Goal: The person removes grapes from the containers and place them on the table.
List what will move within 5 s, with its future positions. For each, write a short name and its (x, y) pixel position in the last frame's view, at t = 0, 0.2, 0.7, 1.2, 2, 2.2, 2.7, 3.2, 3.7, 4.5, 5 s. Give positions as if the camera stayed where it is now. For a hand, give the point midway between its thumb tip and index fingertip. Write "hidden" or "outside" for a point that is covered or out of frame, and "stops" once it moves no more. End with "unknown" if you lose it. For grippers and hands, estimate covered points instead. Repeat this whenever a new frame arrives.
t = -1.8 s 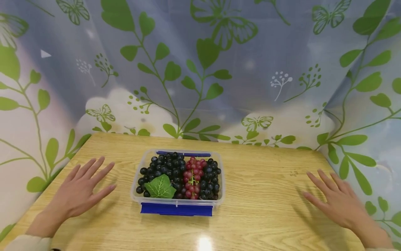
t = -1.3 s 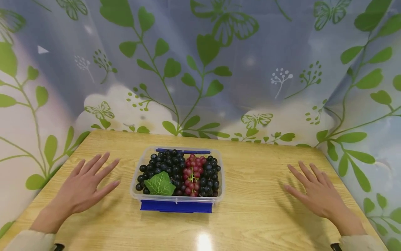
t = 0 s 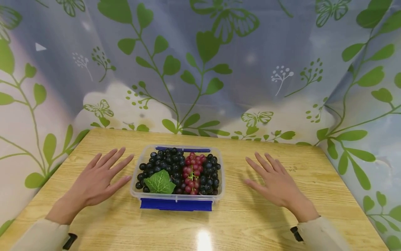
left hand: (135, 165) (137, 164) (142, 162) (146, 163) unknown

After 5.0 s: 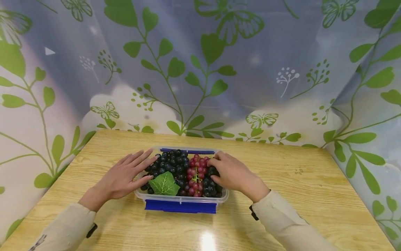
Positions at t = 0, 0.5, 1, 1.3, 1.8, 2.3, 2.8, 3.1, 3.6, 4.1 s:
small black grape bunch: (212, 177) (212, 177) (212, 177) (212, 177) (212, 177) (212, 177) (213, 178) (214, 177) (217, 172) (227, 166)
right hand: (209, 169) (208, 170) (208, 172) (210, 175) (208, 171) (210, 173) (212, 174) (212, 173) (216, 164) (228, 159)

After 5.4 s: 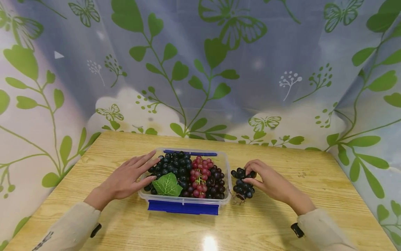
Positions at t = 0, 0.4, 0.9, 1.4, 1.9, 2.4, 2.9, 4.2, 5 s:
small black grape bunch: (243, 183) (239, 184) (239, 185) (238, 185) (237, 186) (236, 192) stops
right hand: (244, 177) (239, 179) (236, 181) (236, 182) (234, 180) (236, 174) (230, 164) (203, 167) (200, 167)

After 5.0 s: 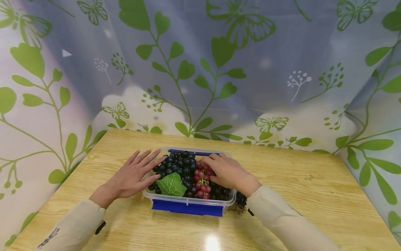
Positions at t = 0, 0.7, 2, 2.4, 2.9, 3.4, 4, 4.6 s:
red grape bunch: (203, 178) (203, 179) (216, 169) (232, 167) (257, 171) (266, 185) (261, 188) (257, 188)
right hand: (204, 167) (203, 168) (219, 158) (237, 158) (258, 161) (264, 175) (260, 179) (254, 181)

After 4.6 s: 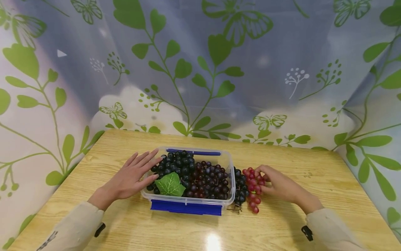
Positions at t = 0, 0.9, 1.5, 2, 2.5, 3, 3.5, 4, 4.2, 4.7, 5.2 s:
red grape bunch: (254, 188) (256, 190) (253, 198) stops
right hand: (253, 179) (251, 181) (252, 182) (252, 176) (247, 169) (237, 167) (222, 167) (212, 169) (209, 170) (208, 174) (211, 176)

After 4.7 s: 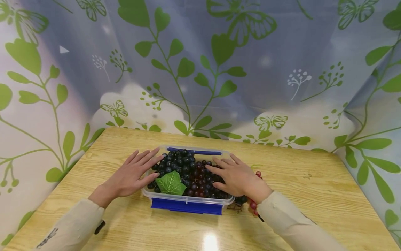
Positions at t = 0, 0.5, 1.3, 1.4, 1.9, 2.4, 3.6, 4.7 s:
dark purple grape bunch: (213, 180) (213, 180) (213, 180) (213, 180) (212, 181) (211, 181) (211, 181) (214, 170)
right hand: (209, 173) (211, 175) (213, 171) (213, 170) (212, 170) (211, 170) (211, 171) (216, 162)

